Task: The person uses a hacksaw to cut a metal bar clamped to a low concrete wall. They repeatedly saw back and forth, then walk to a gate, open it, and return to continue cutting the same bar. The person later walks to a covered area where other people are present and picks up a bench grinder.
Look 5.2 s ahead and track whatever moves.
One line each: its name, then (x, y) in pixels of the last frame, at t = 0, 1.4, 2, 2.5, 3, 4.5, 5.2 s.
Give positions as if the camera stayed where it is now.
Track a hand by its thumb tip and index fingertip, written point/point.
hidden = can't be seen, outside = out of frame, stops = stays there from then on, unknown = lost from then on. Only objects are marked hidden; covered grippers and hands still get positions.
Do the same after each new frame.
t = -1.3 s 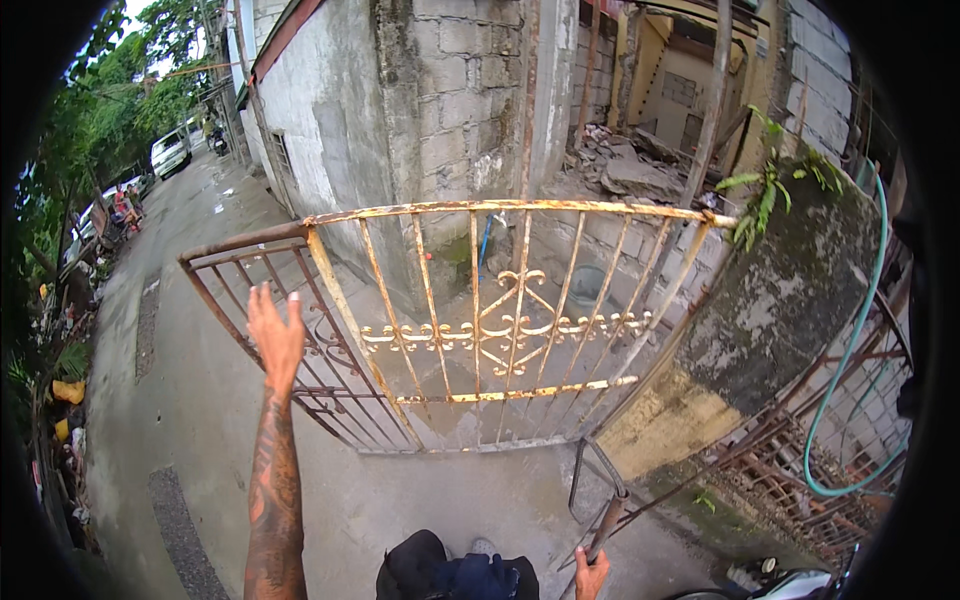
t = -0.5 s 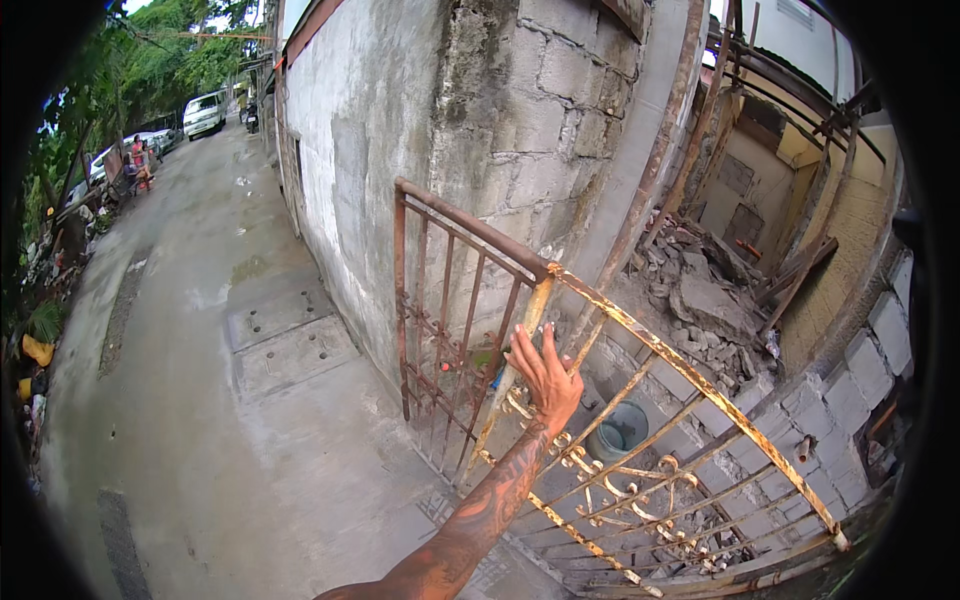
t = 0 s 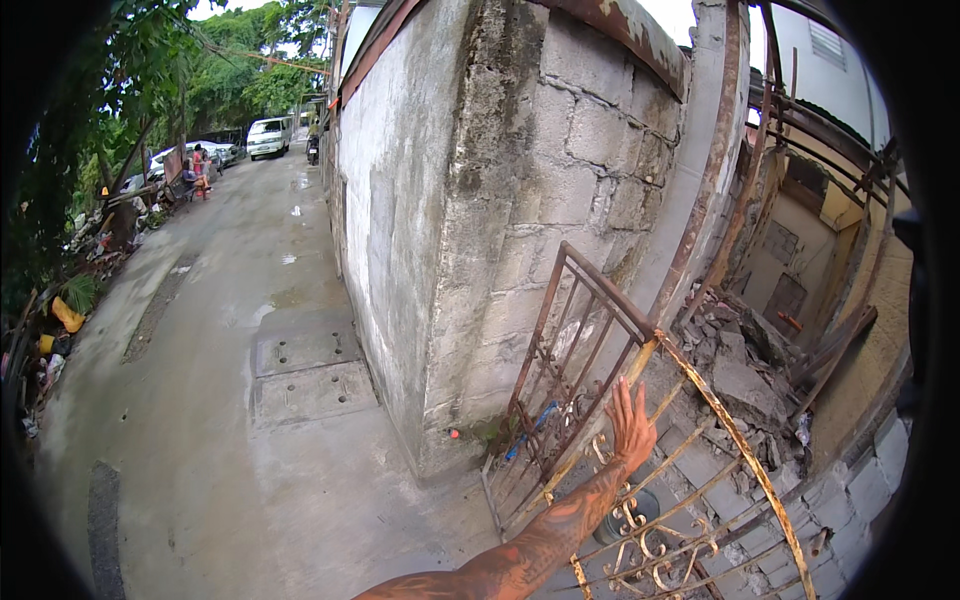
rusty metal gate: (642, 525) (696, 598) hidden hidden hidden hidden hidden
left hand: (651, 419)/(644, 380) (697, 407)/(692, 398) unknown

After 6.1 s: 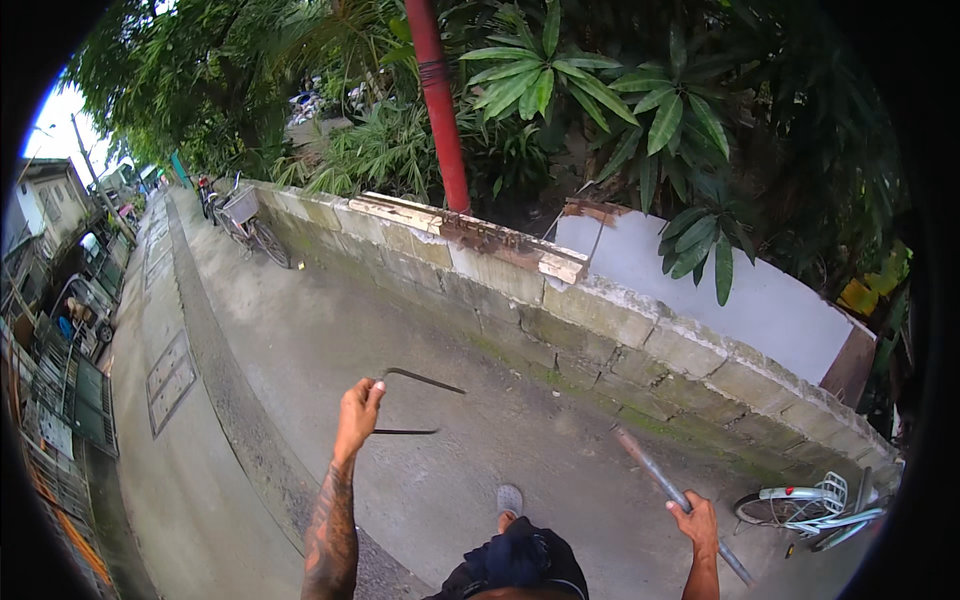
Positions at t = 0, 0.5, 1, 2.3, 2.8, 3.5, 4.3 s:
bent rebar stirrup: (399, 393) (428, 248) (466, 192) (483, 272) (470, 279) (473, 285) (472, 290)
long steel pipe: (682, 502) (629, 361) (602, 313) (615, 286) (596, 265) (605, 310) (609, 310)
left hand: (381, 385)/(375, 391) (393, 219)/(396, 231) (421, 152)/(427, 166) (464, 236)/(466, 244) (449, 252)/(450, 257) (452, 248)/(452, 265) (451, 252)/(451, 267)
right hand: (666, 506)/(680, 507) (624, 369)/(631, 389) (592, 309)/(606, 326) (600, 284)/(622, 296) (568, 261)/(592, 275) (583, 303)/(603, 319) (583, 304)/(605, 317)

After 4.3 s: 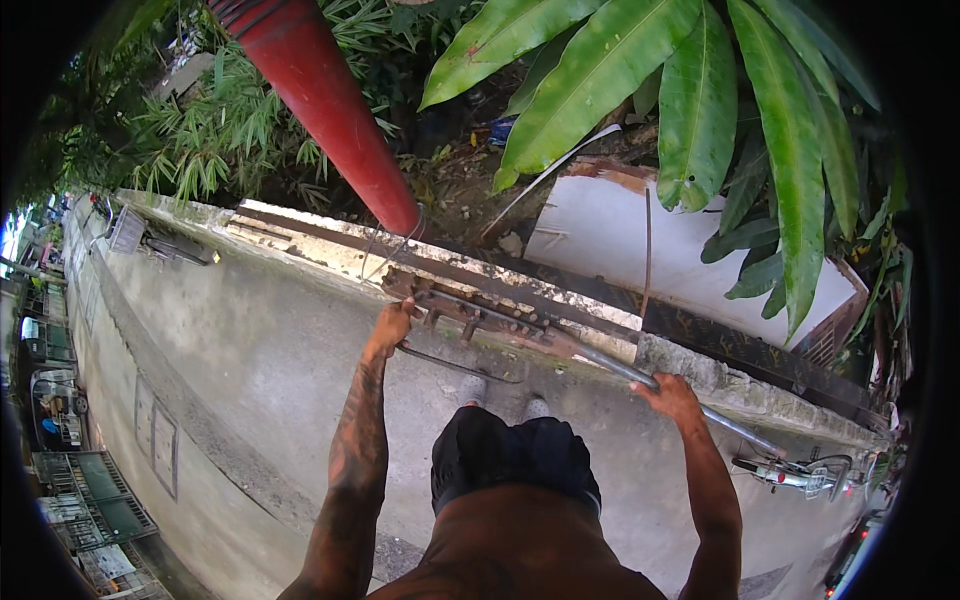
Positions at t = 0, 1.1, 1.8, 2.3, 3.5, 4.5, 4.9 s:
long steel pipe: (663, 390) (671, 393) (664, 388) (661, 394) (669, 398) (630, 454) (545, 489)
left hand: (412, 296)/(417, 316) (408, 290)/(410, 313) (410, 291)/(413, 314) (411, 290)/(416, 313) (620, 382)/(628, 364) (618, 449)/(628, 440) (539, 485)/(550, 480)
right hand: (633, 388)/(654, 385) (640, 386)/(659, 396) (629, 385)/(651, 388) (627, 388)/(649, 388) (679, 429)/(698, 427) (653, 504)/(659, 510) (544, 552)/(546, 562)

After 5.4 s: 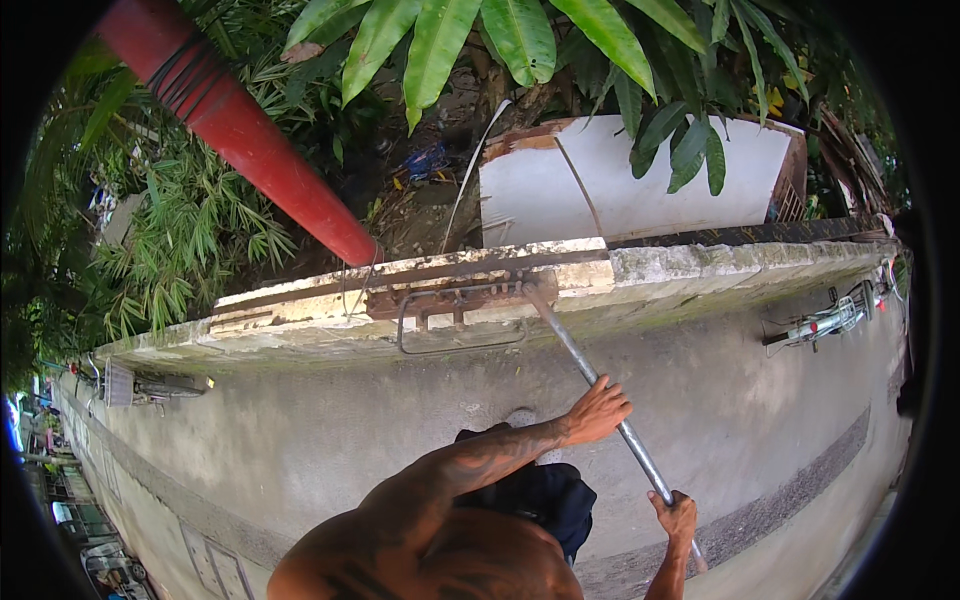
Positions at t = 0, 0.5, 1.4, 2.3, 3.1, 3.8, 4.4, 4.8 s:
long steel pipe: (618, 423) (608, 433) (619, 448) (579, 494) (563, 480) (452, 531) (500, 499) (527, 483)
left hand: (616, 418)/(618, 413) (595, 424)/(602, 415) (599, 433)/(601, 426) (570, 453)/(572, 447) (504, 332)/(482, 326) (520, 324)/(503, 318) (499, 336)/(481, 336) (503, 341)/(483, 341)
right hand: (651, 495)/(669, 508) (631, 503)/(649, 518) (648, 486)/(649, 507) (594, 545)/(582, 554) (581, 537)/(570, 543) (451, 556)/(438, 564) (471, 582)/(484, 598) outside

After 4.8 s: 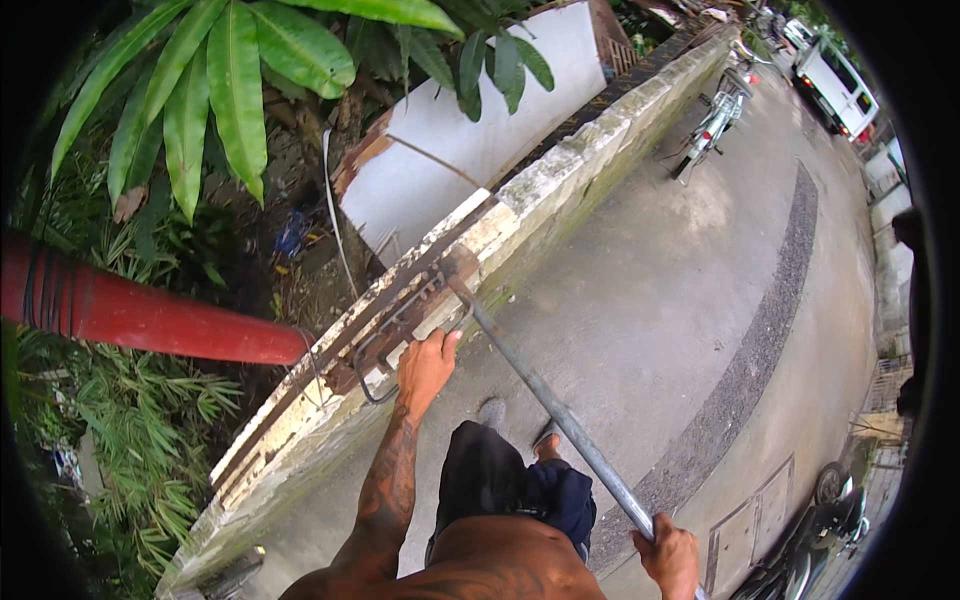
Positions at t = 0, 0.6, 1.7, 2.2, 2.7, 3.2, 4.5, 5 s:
bent rebar stirrup: (405, 342) (393, 346) (391, 345) (357, 278) (353, 194) (443, 201) (428, 184) (447, 180)
long steel pipe: (570, 427) (544, 426) (660, 531) (616, 497) (623, 467) (624, 423) (632, 384) (632, 387)
left hand: (456, 335)/(441, 347) (450, 337)/(435, 352) (430, 302)/(416, 318) (380, 262)/(372, 290) (385, 192)/(377, 219) (379, 195)/(404, 221) (385, 161)/(397, 193) (406, 152)/(412, 185)
right hand: (634, 538)/(658, 535) (603, 559)/(622, 556) (623, 559)/(625, 567) (606, 528)/(612, 535) (622, 508)/(628, 515) (627, 450)/(636, 456) (640, 411)/(648, 415) (636, 413)/(645, 418)

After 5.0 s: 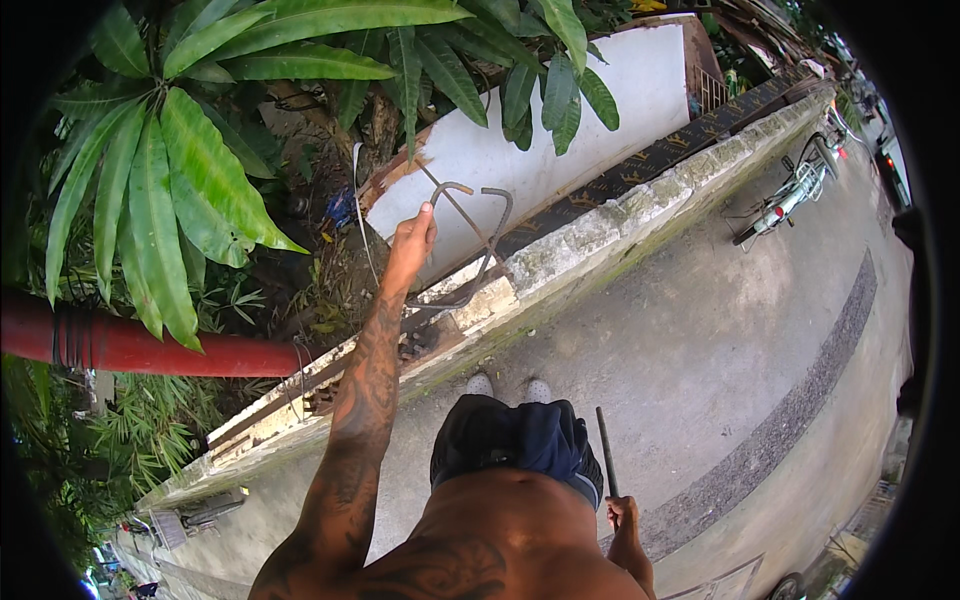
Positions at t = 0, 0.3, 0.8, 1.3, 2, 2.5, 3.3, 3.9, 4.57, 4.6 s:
bent rebar stirrup: (458, 249) (459, 249) (456, 246) (457, 246) (469, 248) (467, 240) (481, 240) (477, 241) (473, 246) (470, 246)
long steel pipe: (610, 472) (616, 469) (611, 459) (612, 466) (610, 461) (609, 459) (606, 451) hidden hidden hidden
left hand: (424, 205)/(426, 240) (422, 205)/(427, 244) (429, 197)/(442, 224) (425, 190)/(426, 230) (446, 185)/(434, 225) (433, 210)/(446, 240) (454, 211)/(455, 245) (448, 211)/(449, 242) (446, 219)/(448, 252) (446, 220)/(447, 253)

